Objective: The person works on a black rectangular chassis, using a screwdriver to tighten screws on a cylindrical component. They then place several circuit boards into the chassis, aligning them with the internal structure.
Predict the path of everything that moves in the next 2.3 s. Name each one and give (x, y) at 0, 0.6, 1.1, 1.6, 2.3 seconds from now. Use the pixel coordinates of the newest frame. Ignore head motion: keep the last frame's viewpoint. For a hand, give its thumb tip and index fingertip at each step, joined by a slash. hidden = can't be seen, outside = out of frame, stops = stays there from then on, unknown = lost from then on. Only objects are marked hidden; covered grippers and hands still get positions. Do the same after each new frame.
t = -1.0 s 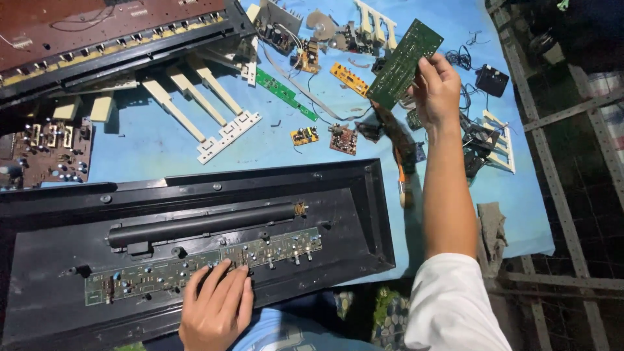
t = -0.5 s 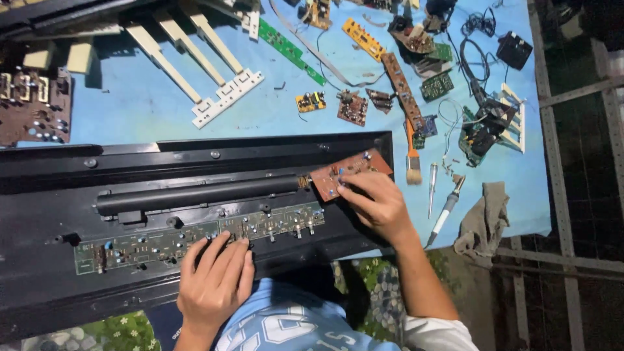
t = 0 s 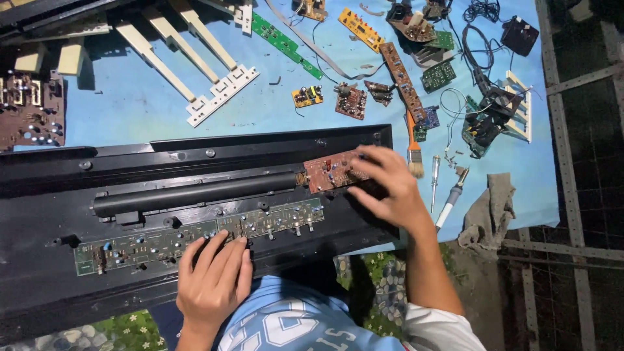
small brown circuit board with green underside: (341, 170) (344, 171) (359, 188) (349, 194) (348, 193)
right hand: (350, 187)/(353, 161) (367, 183)/(362, 150) (355, 215)/(388, 199) (341, 214)/(365, 216) (351, 217)/(360, 195)

